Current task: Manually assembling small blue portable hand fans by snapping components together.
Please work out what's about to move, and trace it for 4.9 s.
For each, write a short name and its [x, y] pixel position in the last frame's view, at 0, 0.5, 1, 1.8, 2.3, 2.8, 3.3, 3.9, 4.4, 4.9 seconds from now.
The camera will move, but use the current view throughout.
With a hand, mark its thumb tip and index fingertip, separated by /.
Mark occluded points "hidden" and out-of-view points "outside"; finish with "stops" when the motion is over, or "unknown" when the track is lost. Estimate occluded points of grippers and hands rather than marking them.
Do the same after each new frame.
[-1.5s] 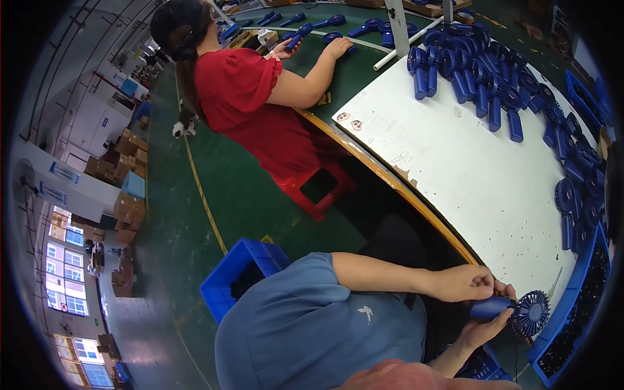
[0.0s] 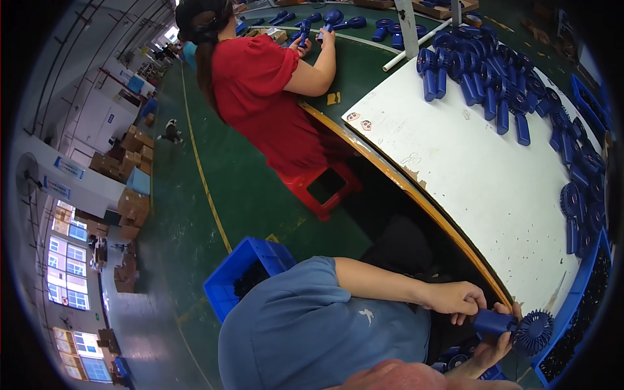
blue portable hand fan: [515, 328] [483, 370] [421, 381] outside hidden hidden hidden hidden hidden hidden
blue portable hand fan: [428, 72] [428, 72] [428, 72] [428, 72] [421, 66] [418, 73] [496, 241] [486, 264] [490, 273] [462, 233]
left hand: [478, 309]/[481, 312] [471, 296]/[473, 298] [465, 294]/[469, 295] [457, 247]/[465, 242] [439, 89]/[422, 72] [433, 84]/[413, 76] [489, 259]/[494, 220] [499, 231]/[504, 233] [484, 273]/[497, 290] [465, 289]/[477, 277]
right hand: [507, 334]/[518, 304] [492, 379]/[497, 372] [428, 389]/[425, 384] outside [456, 356]/[457, 354] [479, 329]/[484, 322] [461, 278]/[481, 261] [455, 294]/[473, 282] [467, 301]/[487, 283] [571, 323]/[573, 319]

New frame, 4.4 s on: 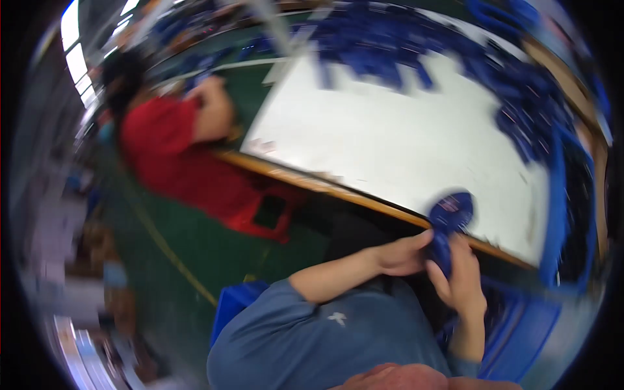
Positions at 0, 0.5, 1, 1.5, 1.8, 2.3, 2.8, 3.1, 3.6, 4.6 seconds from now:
blue portable hand fan: [446, 228] [394, 208] [415, 206] [420, 195] [424, 199] [434, 224] [438, 219] [475, 239] [478, 276] [454, 345]
left hand: [431, 236]/[459, 242] [416, 262]/[424, 244] [431, 252]/[434, 238] [440, 235]/[442, 217] [443, 239]/[445, 222] [444, 245]/[448, 257] [438, 220]/[456, 229] [452, 268]/[463, 211] [444, 282]/[453, 272] [410, 186]/[411, 168]
right hand: [430, 267]/[443, 242] [565, 225]/[565, 220] [571, 206]/[571, 208] [458, 226]/[461, 222] [453, 230]/[458, 223] [452, 233]/[452, 216] [432, 253]/[452, 220] [456, 258]/[457, 233] [482, 292]/[476, 258] [457, 345]/[453, 345]

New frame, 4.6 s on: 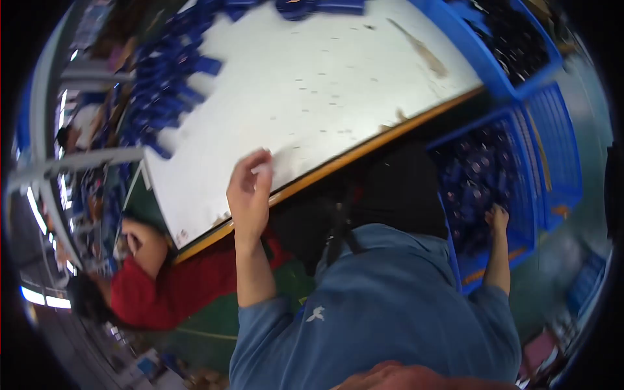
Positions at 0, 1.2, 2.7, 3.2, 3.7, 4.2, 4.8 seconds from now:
blue portable hand fan: [152, 142] [241, 89] [258, 178] [276, 165] [277, 159] [285, 184] [300, 186]
small black plastic cover: hidden hidden hidden [421, 22] [336, 171] [295, 195] [300, 190]
left hand: [263, 169]/[254, 151] [255, 153]/[241, 139] [291, 225]/[287, 202] [325, 188]/[317, 168] [318, 179]/[310, 167] [318, 213]/[332, 189] [296, 206]/[346, 193]
right hand: [493, 201]/[490, 203] [317, 160]/[301, 143] [469, 13]/[466, 11] [429, 25]/[414, 13] [339, 178]/[330, 164] [318, 193]/[290, 185] [323, 192]/[295, 180]

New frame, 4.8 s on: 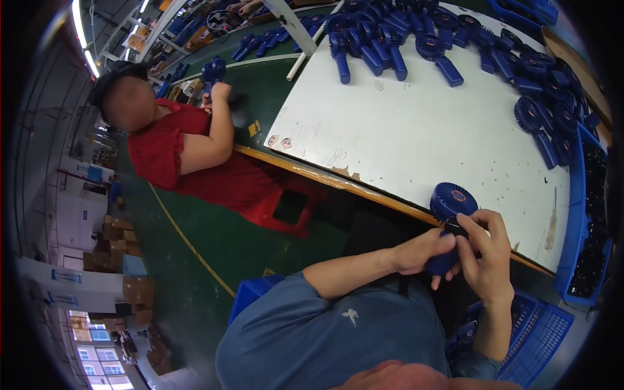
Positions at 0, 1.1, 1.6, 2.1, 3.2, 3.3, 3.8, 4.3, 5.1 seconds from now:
blue portable hand fan: [450, 222] [444, 208] [427, 209] [442, 235] [468, 249] [474, 255] [494, 375] [451, 363] hidden
blue portable hand fan: [396, 54] [396, 54] [396, 54] [396, 54] [396, 54] [396, 54] hidden hidden [419, 52]
small black plastic cover: [454, 226] [451, 225] [431, 216] [440, 240] hidden hidden hidden hidden hidden
left hand: [452, 235]/[467, 254] [452, 215]/[470, 211] [411, 204]/[439, 185] [421, 201]/[428, 190] [433, 268]/[441, 249] [434, 270]/[447, 251] [428, 229]/[442, 219] [409, 146]/[413, 132] [413, 93]/[419, 79]
right hand: [462, 241]/[464, 219] [436, 248]/[466, 210] [434, 255]/[462, 215] [441, 272]/[461, 237] [495, 261]/[505, 247] [497, 265]/[509, 253] [489, 373]/[487, 369] [454, 373]/[452, 369] [471, 261]/[475, 244]

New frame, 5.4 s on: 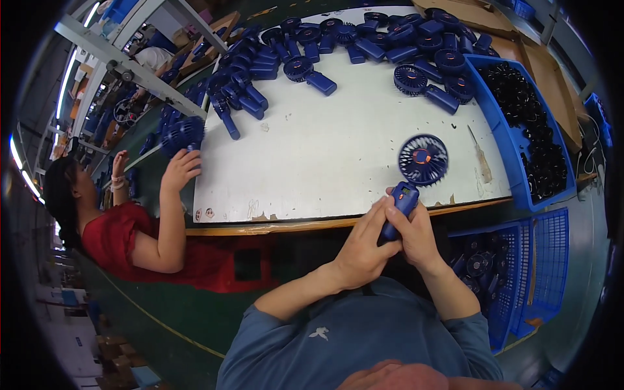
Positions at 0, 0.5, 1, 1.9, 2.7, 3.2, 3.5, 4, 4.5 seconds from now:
blue portable hand fan: [414, 177] [379, 220] [361, 201] [356, 212] [385, 216] [392, 227] [394, 225] [490, 278] hidden
blue portable hand fan: hidden [293, 113] [293, 113] [293, 113] [293, 113] [293, 113] [293, 113] [293, 113] [348, 159]
small black plastic cover: hidden hidden [526, 135] [408, 225] [386, 257] [390, 230] [390, 235] hidden hidden
left hand: [387, 242]/[396, 231] [356, 187]/[389, 198] [374, 250]/[382, 225] [389, 230]/[390, 217] [404, 247]/[406, 238] [388, 230]/[414, 240] [383, 223]/[414, 227] [348, 145]/[314, 115] [372, 185]/[358, 171]
right hand: [391, 209]/[388, 195] [373, 254]/[386, 236] [528, 150]/[528, 148] [401, 234]/[400, 217] [399, 264]/[400, 245] [401, 248]/[397, 223] [394, 258]/[398, 222] [481, 277]/[484, 268] [456, 265]/[458, 256]

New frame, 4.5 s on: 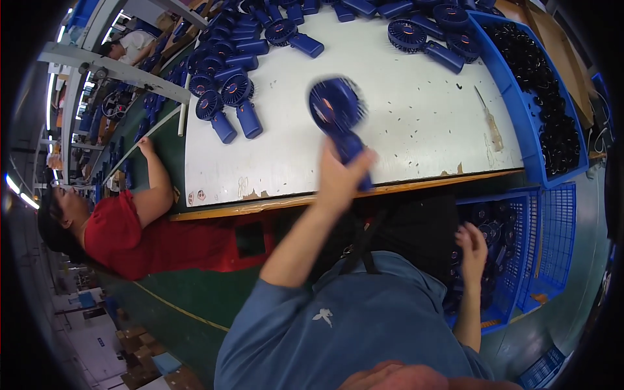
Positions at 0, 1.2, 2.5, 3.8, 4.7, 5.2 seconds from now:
blue portable hand fan: [342, 125] [359, 163] [444, 191] hidden hidden hidden
blue portable hand fan: [242, 103] [242, 103] [242, 103] [374, 191] [358, 167] [368, 154]
left hand: [371, 152]/[354, 137] [388, 203]/[390, 182] [436, 224]/[397, 144] [352, 155]/[384, 158] [385, 212]/[390, 193] [395, 195]/[397, 175]
right hand: [464, 238]/[466, 228] [549, 103]/[548, 91] [410, 232]/[424, 192] [377, 235]/[388, 205] [549, 106]/[546, 102] [519, 104]/[518, 78]

